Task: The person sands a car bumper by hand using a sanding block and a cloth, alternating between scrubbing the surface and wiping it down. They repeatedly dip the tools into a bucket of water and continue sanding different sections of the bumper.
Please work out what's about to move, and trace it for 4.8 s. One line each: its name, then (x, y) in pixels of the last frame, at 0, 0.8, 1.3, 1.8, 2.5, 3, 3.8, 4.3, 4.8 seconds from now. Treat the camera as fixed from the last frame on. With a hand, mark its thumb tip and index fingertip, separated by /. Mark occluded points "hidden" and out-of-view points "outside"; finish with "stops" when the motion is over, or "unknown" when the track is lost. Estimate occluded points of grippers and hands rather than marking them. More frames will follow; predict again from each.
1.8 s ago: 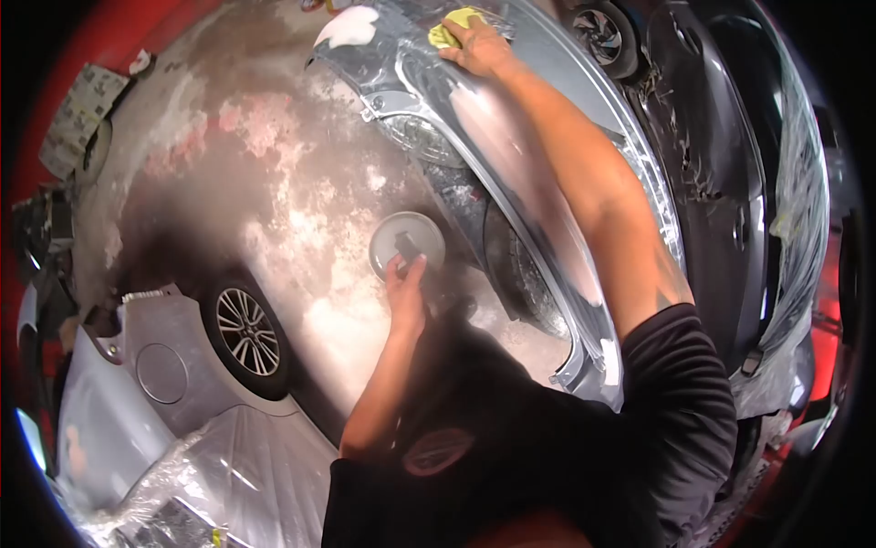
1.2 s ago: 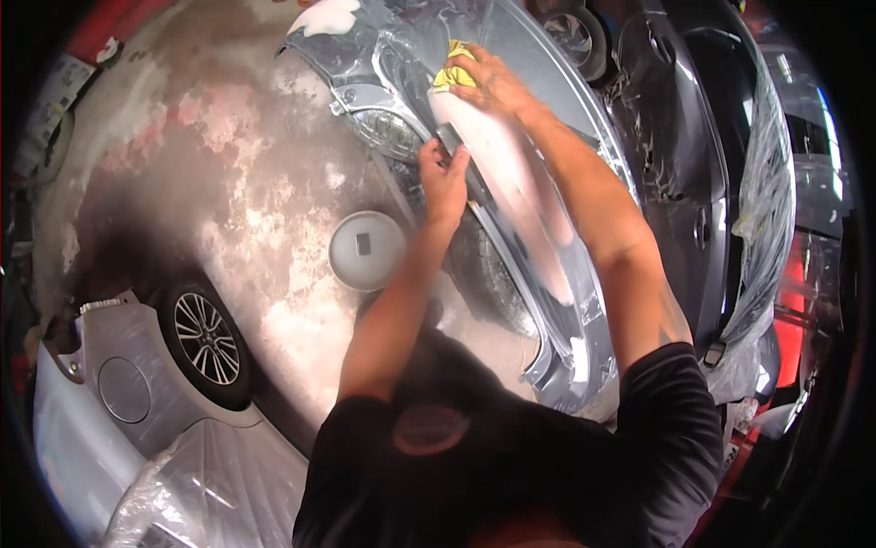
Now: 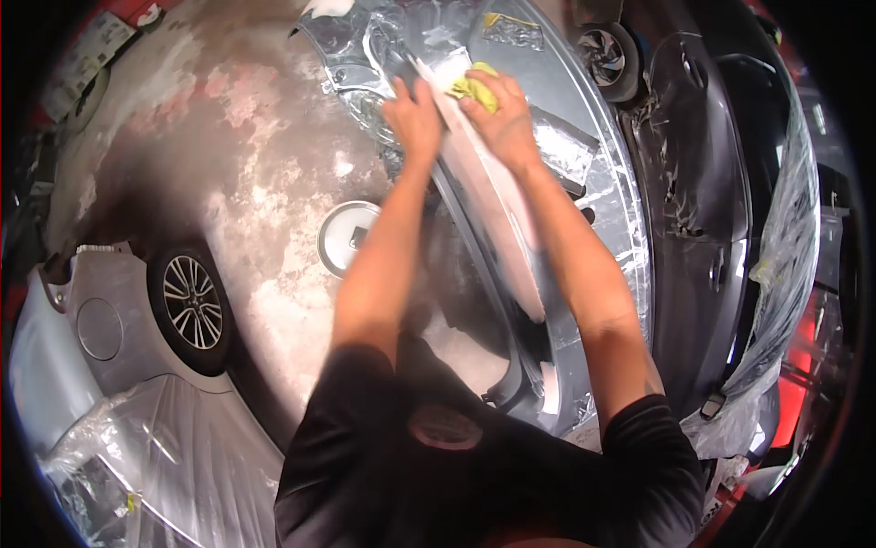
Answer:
dark sanding block: (411, 85) (420, 98) (435, 119) (403, 91) (483, 225) (481, 221) (455, 160) (402, 78) (406, 77)
left hand: (426, 80)/(396, 76) (439, 100)/(407, 88) (455, 126)/(420, 102) (419, 88)/(391, 83) (497, 216)/(460, 188) (500, 228)/(464, 199) (463, 153)/(431, 135) (428, 85)/(396, 73) (427, 83)/(397, 71)

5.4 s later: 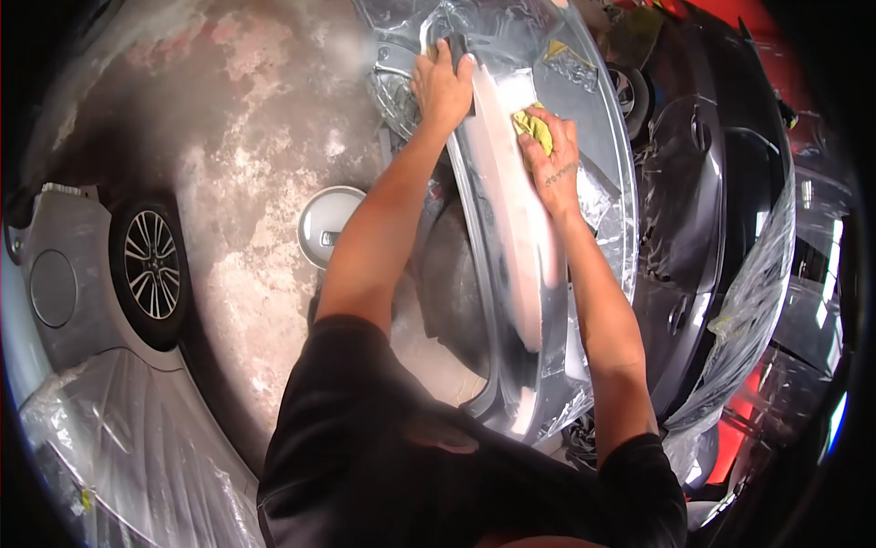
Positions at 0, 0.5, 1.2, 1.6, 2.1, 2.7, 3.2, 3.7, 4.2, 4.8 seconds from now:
dark sanding block: (453, 52) (479, 108) (478, 106) (483, 111) (450, 61) (473, 96) (453, 69) (476, 106) (450, 61) (470, 91)
left hand: (473, 66)/(444, 47) (497, 117)/(468, 90) (495, 116)/(464, 89) (496, 112)/(467, 85) (470, 64)/(437, 46) (492, 100)/(459, 81) (474, 80)/(439, 67) (492, 107)/(458, 88) (474, 71)/(440, 56) (488, 95)/(456, 77)

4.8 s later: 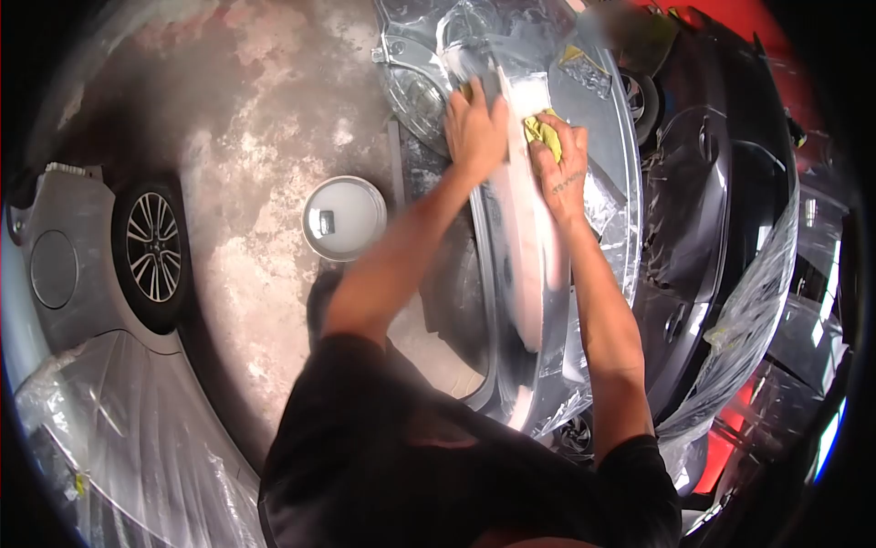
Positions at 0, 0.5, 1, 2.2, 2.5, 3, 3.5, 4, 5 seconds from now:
dark sanding block: (486, 92) (471, 62) (498, 104) (470, 63) (489, 94) (472, 57) (496, 106) (494, 130) (477, 71)
left hand: (504, 97)/(472, 77) (488, 67)/(455, 52) (511, 106)/(481, 78) (489, 68)/(458, 51) (504, 101)/(473, 79) (492, 67)/(461, 49) (512, 115)/(481, 89) (509, 139)/(478, 113) (496, 73)/(462, 61)

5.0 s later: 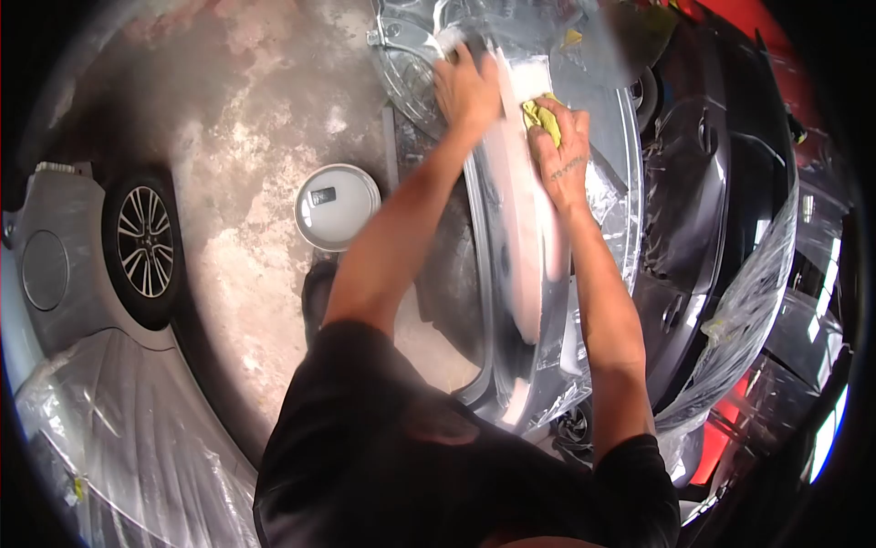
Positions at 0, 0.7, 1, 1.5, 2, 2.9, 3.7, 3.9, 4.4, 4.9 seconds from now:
dark sanding block: (474, 53) (461, 36) (308, 147) (235, 406) (223, 348) (257, 383) (227, 379) (215, 344) (234, 348) (258, 434)
yellow cloth: (542, 119) (545, 117) (510, 177) (424, 27) (466, 109) (506, 373) (495, 177) (504, 277) (520, 399) (520, 445)
left hand: (493, 55)/(457, 43) (477, 38)/(447, 30) (305, 128)/(297, 130) (223, 378)/(226, 387) (214, 327)/(221, 334) (250, 361)/(257, 365) (227, 358)/(230, 361) (221, 322)/(224, 324) (245, 333)/(242, 330) (269, 422)/(258, 403)
right hand: (539, 127)/(541, 101) (537, 128)/(539, 100) (514, 202)/(500, 177) (426, 23)/(414, 13) (463, 132)/(454, 122) (496, 393)/(489, 379) (468, 219)/(468, 201) (493, 303)/(488, 284) (500, 410)/(502, 396) (513, 449)/(526, 443)

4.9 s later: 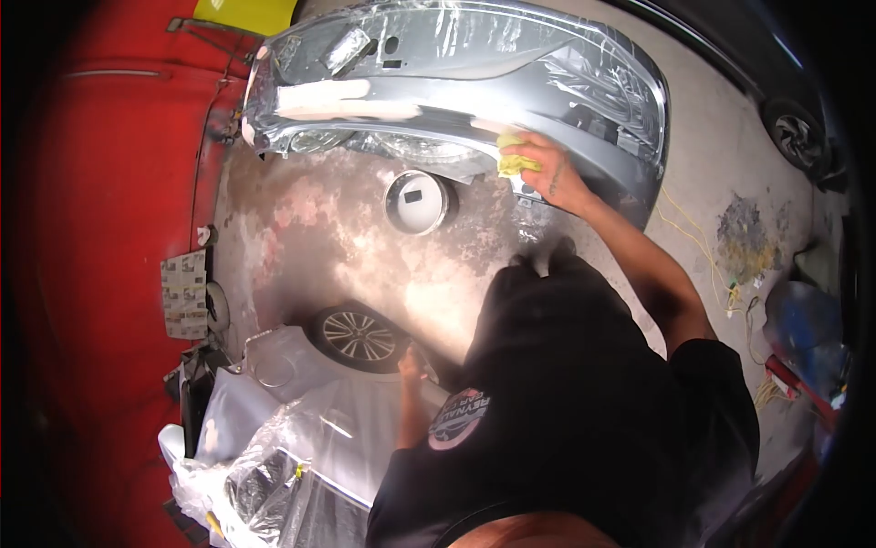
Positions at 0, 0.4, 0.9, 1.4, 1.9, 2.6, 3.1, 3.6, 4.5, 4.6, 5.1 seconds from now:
dark sanding block: (423, 362) (437, 349) (535, 398) (629, 406) (711, 354) (772, 212) (776, 191) (772, 184) (770, 305) (759, 343) (663, 388)
yellow cloth: (516, 156) (514, 205) (565, 183) (622, 195) (678, 145) (628, 65) (554, 56) (577, 73) (569, 72) (565, 73) (572, 71)
left hand: (414, 341)/(415, 339) (431, 333)/(441, 338) (527, 380)/(533, 380) (612, 404)/(619, 399) (697, 358)/(702, 350) (764, 224)/(764, 214) (770, 203)/(768, 193) (767, 197)/(765, 186) (758, 316)/(762, 305) (746, 351)/(750, 341) (647, 391)/(654, 385)
right hand: (528, 167)/(507, 147) (526, 214)/(504, 194) (572, 185)/(548, 171) (619, 185)/(589, 184) (677, 145)/(649, 138) (633, 68)/(612, 72) (561, 67)/(535, 63) (584, 85)/(557, 82) (581, 78)/(549, 79) (578, 75)/(546, 76) (585, 74)/(556, 70)

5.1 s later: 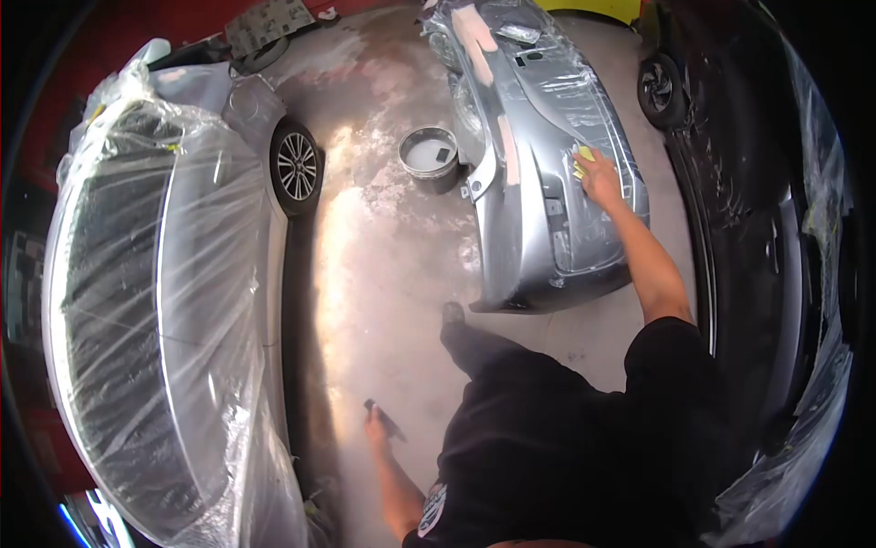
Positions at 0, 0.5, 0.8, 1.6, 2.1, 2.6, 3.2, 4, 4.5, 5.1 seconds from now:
dark sanding block: (385, 419) (315, 313) (310, 228) (403, 140) (421, 164) (392, 103) (316, 169) (380, 109) (442, 54) (456, 29)
yellow cloth: (583, 162) (547, 115) (452, 103) (423, 158) (428, 156) (424, 38) (448, 10) (473, 47) (481, 47) (485, 44)
left hand: (373, 402)/(383, 409) (313, 289)/(320, 302) (308, 209)/(314, 219) (406, 130)/(409, 137) (424, 155)/(424, 162) (393, 95)/(398, 101) (319, 153)/(317, 161) (383, 97)/(383, 102) (447, 46)/(444, 53) (464, 25)/(466, 30)
right hand: (588, 173)/(575, 150) (553, 120)/(548, 99) (453, 107)/(455, 85) (424, 153)/(427, 150) (429, 151)/(431, 151) (422, 45)/(421, 33) (451, 14)/(443, 9) (480, 59)/(463, 47) (484, 55)/(479, 41) (489, 53)/(482, 40)

